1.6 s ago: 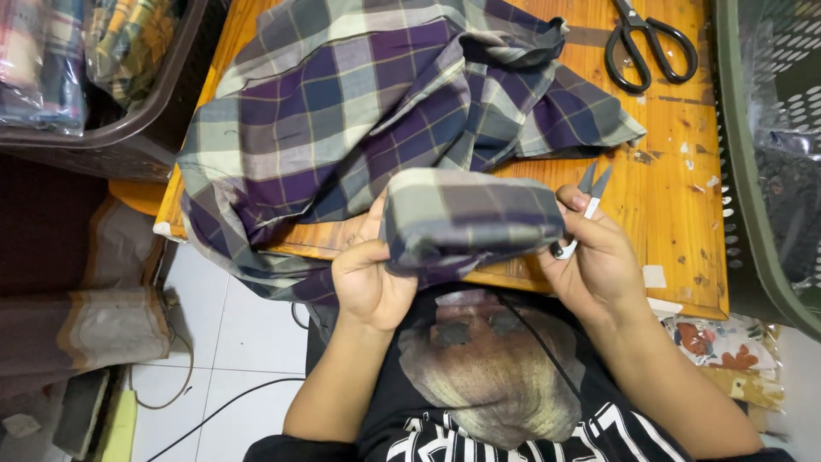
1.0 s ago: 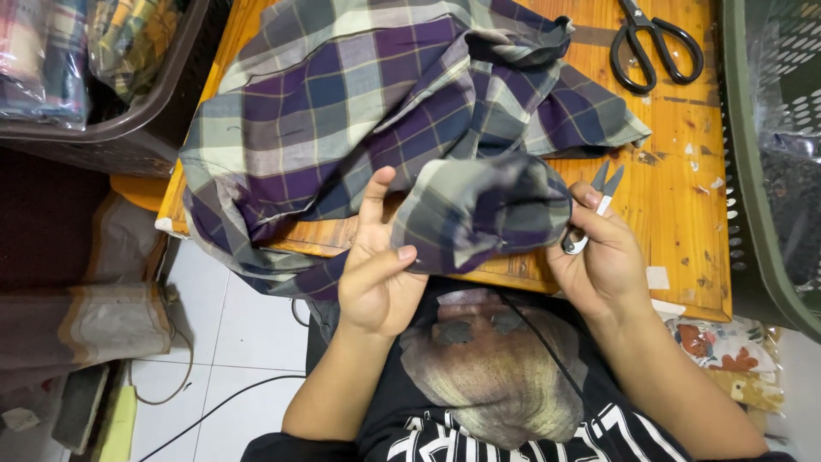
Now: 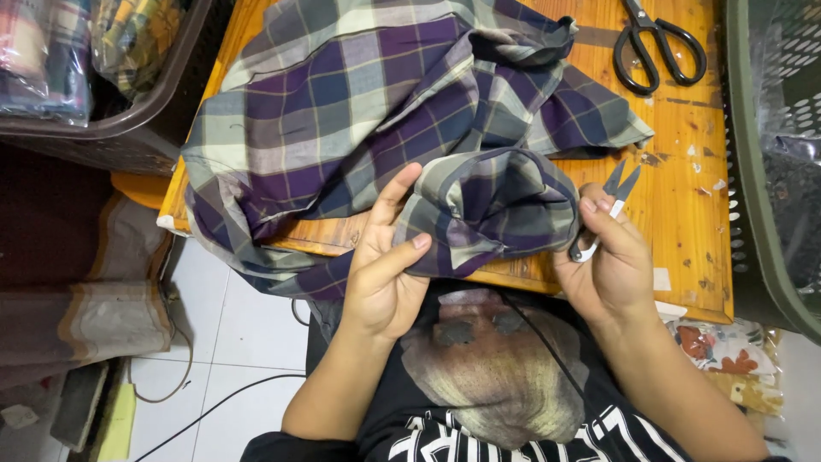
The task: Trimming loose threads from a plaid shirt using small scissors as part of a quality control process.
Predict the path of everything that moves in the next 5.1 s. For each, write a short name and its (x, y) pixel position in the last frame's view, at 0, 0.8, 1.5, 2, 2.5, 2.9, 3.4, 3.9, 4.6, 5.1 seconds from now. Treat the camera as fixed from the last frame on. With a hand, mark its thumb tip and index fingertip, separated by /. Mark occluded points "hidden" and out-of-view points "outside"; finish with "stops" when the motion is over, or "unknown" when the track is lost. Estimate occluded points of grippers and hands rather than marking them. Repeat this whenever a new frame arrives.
small white-handled thread snips: (609, 213) (582, 271) (665, 266) (632, 265) (612, 235) (578, 198) (553, 214) (594, 283) (595, 253) (596, 232)
left hand: (424, 237)/(411, 170) (461, 263)/(438, 196) (455, 257)/(437, 187) (443, 239)/(417, 196) (491, 277)/(445, 194) (494, 275)/(476, 213) (516, 284)/(512, 238) (456, 251)/(459, 207) (489, 278)/(465, 228) (488, 274)/(460, 226)
right hand: (585, 208)/(603, 215) (509, 252)/(567, 291) (601, 268)/(640, 291) (553, 256)/(601, 285) (561, 236)/(573, 235) (519, 188)/(565, 221) (494, 219)/(539, 240) (518, 290)/(582, 289) (526, 263)/(580, 281) (562, 242)/(590, 249)

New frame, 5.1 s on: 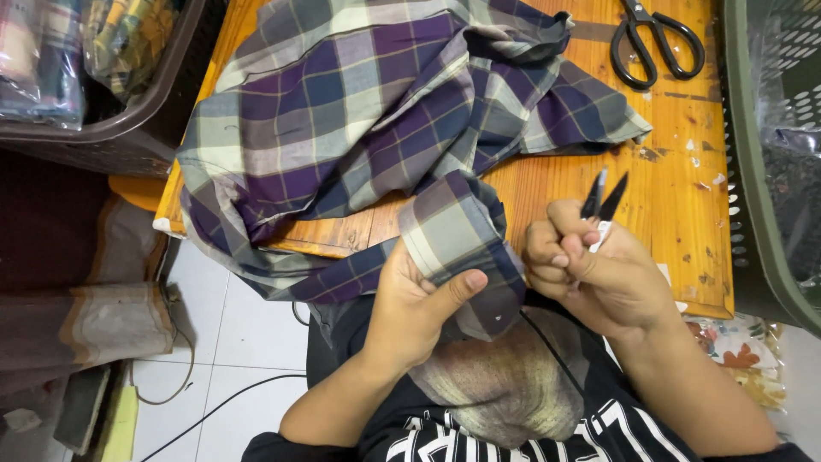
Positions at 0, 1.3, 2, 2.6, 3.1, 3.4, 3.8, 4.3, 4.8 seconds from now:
small white-handled thread snips: (597, 228) (589, 255) (601, 264) (577, 223) (567, 234) (598, 258) (564, 338) (579, 346) (586, 287)
left hand: (488, 273)/(460, 224) (473, 264)/(461, 216) (460, 268)/(453, 219) (486, 289)/(473, 247) (441, 244)/(461, 243) (464, 281)/(460, 228) (431, 282)/(434, 227) (414, 266)/(425, 227) (417, 244)/(434, 224)
right hand: (562, 239)/(591, 246) (524, 235)/(568, 271) (524, 260)/(586, 278) (514, 230)/(563, 245) (503, 247)/(550, 244) (509, 270)/(573, 278) (510, 288)/(532, 316) (491, 316)/(552, 330) (505, 277)/(564, 302)

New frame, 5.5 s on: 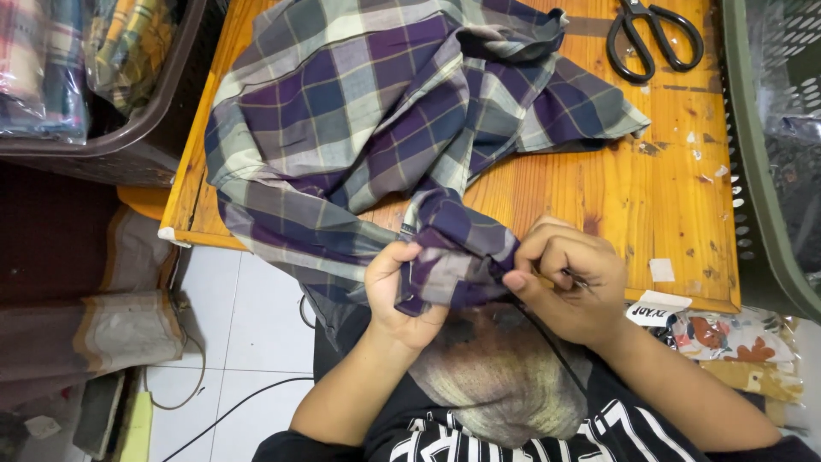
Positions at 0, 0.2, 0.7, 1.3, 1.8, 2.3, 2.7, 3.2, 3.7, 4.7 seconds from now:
small white-handled thread snips: (576, 280) (562, 266) (557, 254) (605, 235) (590, 260) (567, 255) (592, 265) (599, 276) (612, 272) (529, 305)
left hand: (418, 252)/(438, 232) (418, 256)/(449, 228) (435, 252)/(444, 234) (361, 212)/(344, 230) (491, 283)/(490, 269) (477, 273)/(487, 294) (487, 276)/(487, 300) (493, 280)/(493, 301) (492, 281)/(488, 305) (499, 303)/(487, 298)
right hand: (501, 269)/(564, 297) (486, 264)/(552, 288) (483, 256)/(542, 281) (538, 222)/(590, 247) (528, 248)/(567, 276) (511, 246)/(547, 271) (538, 253)/(562, 280) (516, 279)/(586, 299) (529, 278)/(588, 295) (536, 321)/(527, 282)

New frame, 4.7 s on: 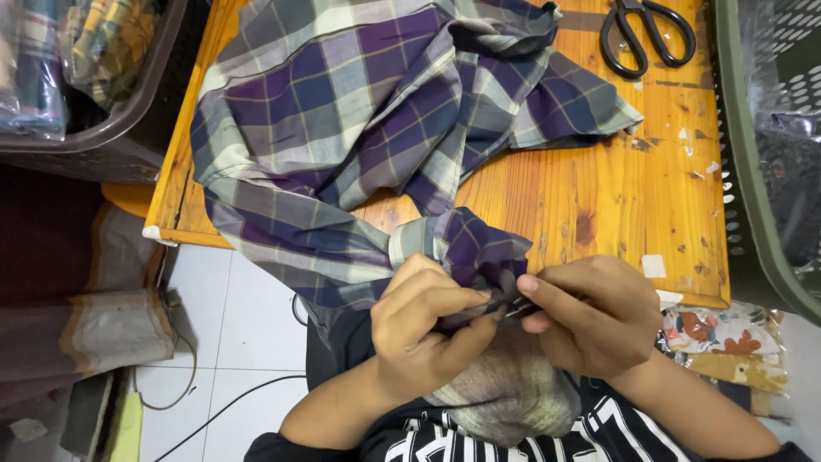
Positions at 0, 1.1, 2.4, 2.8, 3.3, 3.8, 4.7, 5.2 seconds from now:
small white-handled thread snips: (526, 305) (519, 298) (523, 300) (552, 295) (565, 292) (553, 331) (568, 343) (569, 346)
left hand: (496, 303)/(484, 299) (498, 299)/(485, 296) (505, 308)/(489, 298) (492, 293)/(491, 294) (488, 298)/(486, 308) (493, 297)/(485, 302) (486, 308)/(491, 318) (485, 304)/(499, 300)
right hand: (533, 321)/(523, 281) (529, 303)/(519, 276) (535, 308)/(519, 280) (562, 312)/(544, 273) (524, 289)/(519, 290) (513, 307)/(502, 292) (522, 313)/(530, 302) (523, 337)/(524, 313)

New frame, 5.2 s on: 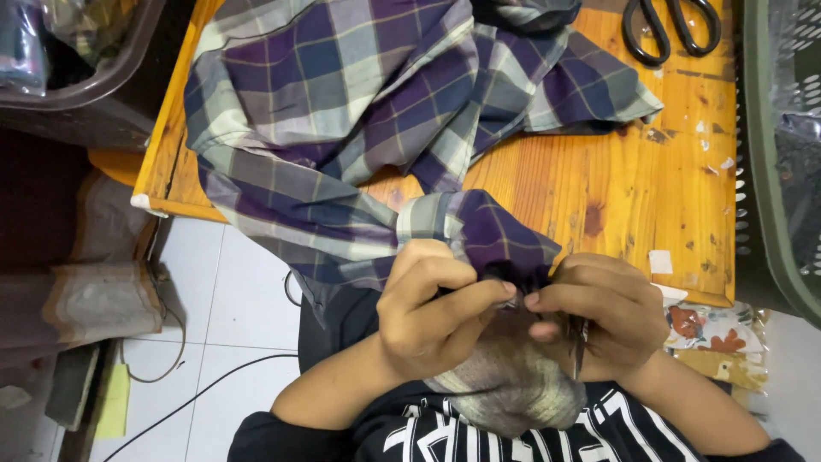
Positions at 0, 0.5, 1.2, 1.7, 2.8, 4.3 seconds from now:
small white-handled thread snips: (579, 336) (573, 353) (582, 350) (574, 265) (531, 298) (536, 293)
left hand: (493, 290)/(509, 286) (485, 278)/(510, 290) (461, 316)/(458, 320) (484, 282)/(461, 225) (453, 237)/(466, 225) (440, 279)/(442, 187)
right hand: (530, 326)/(532, 300) (524, 325)/(525, 316) (530, 303)/(539, 301) (537, 248)/(538, 252) (462, 303)/(535, 295) (465, 298)/(530, 291)

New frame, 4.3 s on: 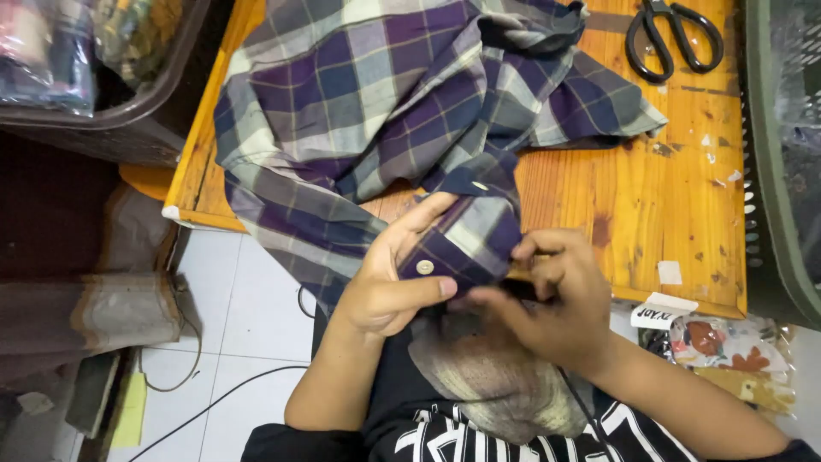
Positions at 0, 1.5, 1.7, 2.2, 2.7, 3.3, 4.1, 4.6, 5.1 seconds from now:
purple and grey plaid shirt: (408, 137) (400, 128) (400, 129) (401, 129) (401, 127) (398, 125) (398, 123) stops
small white-handled thread snips: (545, 300) (564, 294) (551, 303) (550, 302) (623, 256) (617, 310) (592, 337) (576, 354) (592, 341)
left hand: (453, 286)/(456, 201) (479, 285)/(484, 246) (506, 323)/(498, 247) (471, 287)/(465, 287) (456, 302)/(434, 214) (469, 246)/(467, 242) (506, 280)/(512, 278) (513, 297)/(515, 283) (513, 289)/(525, 280)
right hand: (477, 305)/(540, 299) (507, 271)/(562, 291) (496, 270)/(543, 298) (496, 269)/(540, 290) (565, 260)/(561, 196) (572, 267)/(594, 308) (526, 311)/(541, 332) (538, 296)/(560, 322) (532, 297)/(578, 328)

